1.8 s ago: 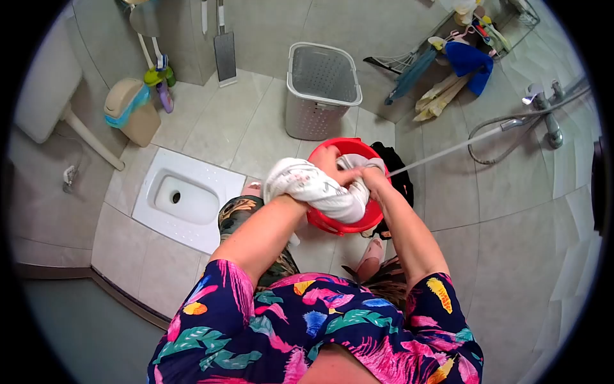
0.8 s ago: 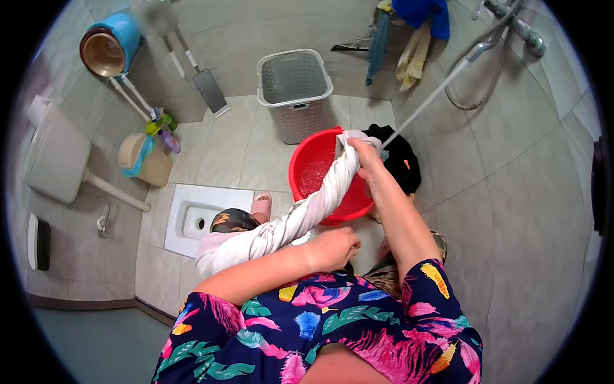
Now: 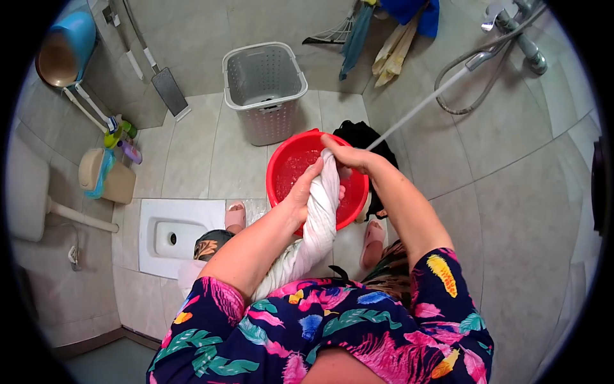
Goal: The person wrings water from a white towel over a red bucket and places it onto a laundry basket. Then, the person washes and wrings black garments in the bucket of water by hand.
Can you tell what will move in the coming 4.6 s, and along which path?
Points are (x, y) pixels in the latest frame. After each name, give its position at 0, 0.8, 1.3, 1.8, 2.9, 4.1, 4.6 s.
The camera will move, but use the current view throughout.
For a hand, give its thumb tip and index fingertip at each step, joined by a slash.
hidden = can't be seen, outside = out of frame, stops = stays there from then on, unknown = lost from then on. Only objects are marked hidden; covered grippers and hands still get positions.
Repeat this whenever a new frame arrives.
white towel: (312, 240) (305, 235) (313, 242) (300, 230) (306, 246) (317, 242) (308, 231)
left hand: (315, 155)/(340, 172) (295, 157)/(322, 167) (335, 196)/(321, 184) (289, 151)/(315, 150) (336, 194)/(310, 173) (268, 136)/(291, 141) (262, 137)/(285, 135)
right hand: (322, 139)/(321, 165) (327, 137)/(309, 137) (323, 148)/(330, 144) (348, 132)/(319, 135) (303, 123)/(302, 137) (273, 164)/(284, 158) (311, 137)/(284, 150)

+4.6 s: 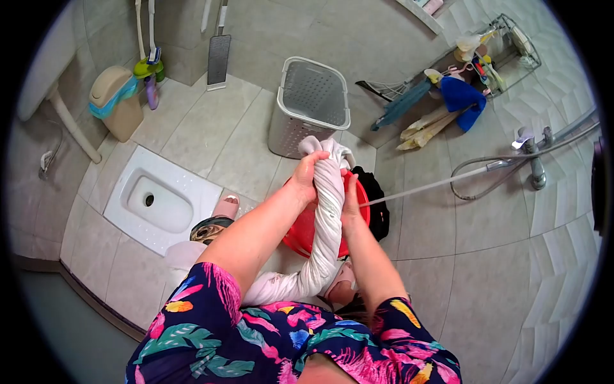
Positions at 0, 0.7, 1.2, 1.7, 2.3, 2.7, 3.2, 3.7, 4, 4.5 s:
white towel: (324, 250) (323, 262) (323, 255) (323, 247) (337, 257) (331, 267) (322, 261) (329, 249) (325, 242) (333, 252)
left hand: (325, 153)/(340, 160) (351, 179)/(340, 168) (349, 158)/(363, 172) (339, 157)/(357, 168) (363, 176)/(358, 166) (346, 186)/(338, 178) (336, 181)/(307, 158) (339, 153)/(341, 146) (337, 153)/(351, 164) (343, 166)/(364, 174)
right hand: (360, 172)/(326, 171) (335, 147)/(337, 141) (333, 144)/(326, 135) (380, 172)/(351, 156) (342, 131)/(342, 142) (317, 155)/(327, 157) (319, 149)/(325, 153) (376, 129)/(338, 128) (378, 148)/(346, 119) (349, 140)/(348, 137)

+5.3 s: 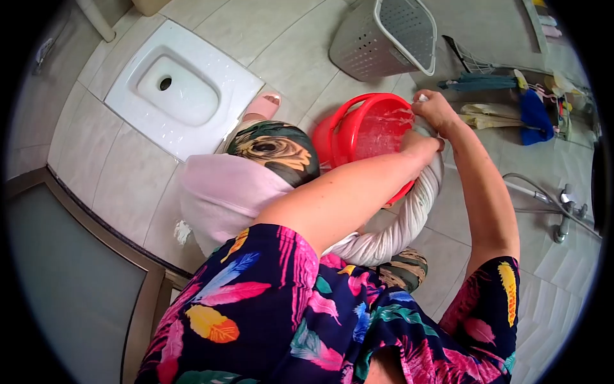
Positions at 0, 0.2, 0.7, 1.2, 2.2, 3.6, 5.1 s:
white towel: (405, 226) (399, 231) (383, 232) (396, 230) (481, 318) (432, 289) hidden
left hand: (440, 145)/(433, 142) (434, 144)/(426, 142) (412, 148)/(407, 132) (468, 157)/(432, 154) (430, 224)/(432, 204) (440, 297)/(453, 295) unknown
right hand: (413, 108)/(411, 104) (409, 109)/(409, 104) (399, 102)/(398, 96) (490, 101)/(490, 100) unknown

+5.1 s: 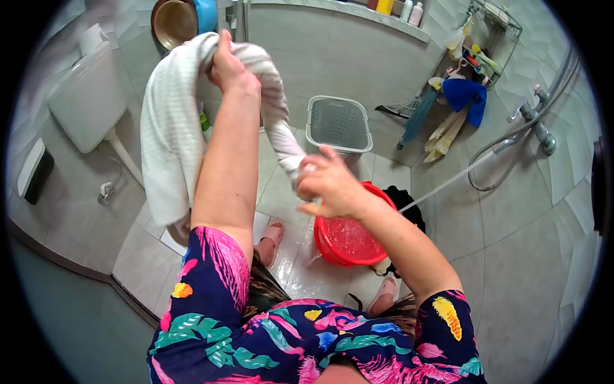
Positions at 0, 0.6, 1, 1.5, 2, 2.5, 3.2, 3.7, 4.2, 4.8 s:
white towel: (225, 58) (213, 19) (211, 34) (256, 56) (332, 73) (341, 91) (336, 112) (331, 108) stops
left hand: (224, 33)/(224, 37) (224, 9)/(226, 10) (229, 33)/(212, 16) (221, 149)/(202, 107) (213, 83)/(259, 62) (315, 74)/(311, 76) (316, 100)/(308, 108) (306, 119)/(301, 125) (301, 173)/(297, 173) (361, 237)/(363, 229)
right hand: (308, 200)/(314, 189) (303, 71)/(241, 83) (275, 94)/(217, 123) (315, 13)/(300, 8) (373, 78)/(386, 79) (378, 97)/(379, 103) (367, 110)/(370, 119) (369, 143)/(378, 150) (373, 212)/(377, 209) (418, 238)/(420, 241)

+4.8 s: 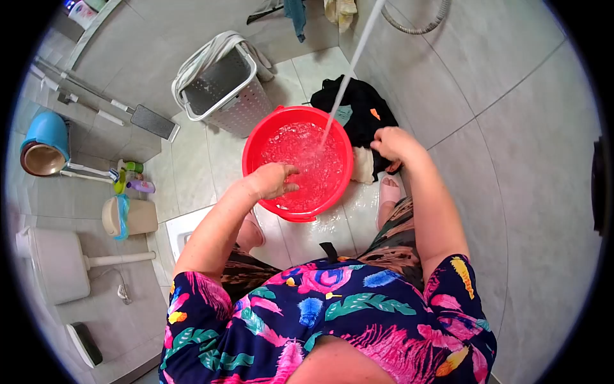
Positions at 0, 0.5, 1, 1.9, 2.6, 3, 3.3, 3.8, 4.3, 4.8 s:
small black garment: (369, 115) (369, 115) (369, 115) (409, 82) (293, 166) (301, 165) (307, 181) (316, 171) (299, 171) (299, 171)
left hand: (293, 191)/(294, 177) (282, 192)/(279, 173) (273, 184)/(270, 165) (266, 188)/(264, 171) (272, 180)/(266, 144) (265, 188)/(261, 157) (269, 185)/(267, 156) (284, 191)/(285, 164) (295, 187)/(296, 163) (296, 186)/(297, 165)
right hand: (372, 144)/(378, 142) (382, 131)/(385, 128) (360, 134)/(380, 124) (425, 73)/(426, 54) (287, 156)/(296, 142) (296, 188)/(279, 158) (305, 180)/(298, 161) (303, 186)/(300, 184) (381, 127)/(382, 129) (380, 134)/(393, 133)

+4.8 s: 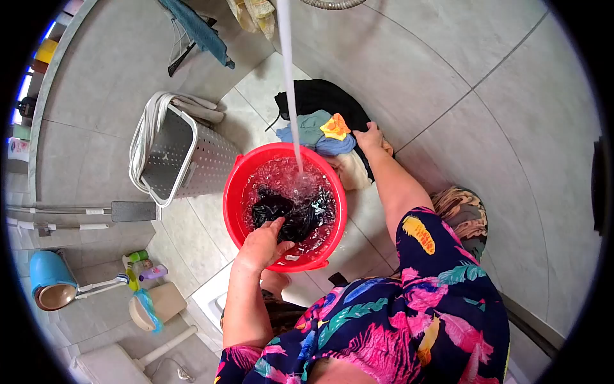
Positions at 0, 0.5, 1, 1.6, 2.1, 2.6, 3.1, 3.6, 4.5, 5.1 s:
large black garment: (324, 98) (323, 97) (353, 95) (327, 191) (241, 215) (278, 214) (294, 199) (294, 199) (290, 200) (288, 202)
left hand: (288, 244)/(280, 219) (284, 249)/(275, 223) (278, 261)/(268, 234) (283, 249)/(258, 209) (178, 253)/(180, 243) (286, 271)/(291, 260) (286, 275)/(282, 253) (269, 275)/(263, 253) (257, 273)/(255, 252) (264, 275)/(259, 248)
right hand: (357, 132)/(370, 124) (346, 80)/(350, 75) (405, 7)/(407, 8) unknown

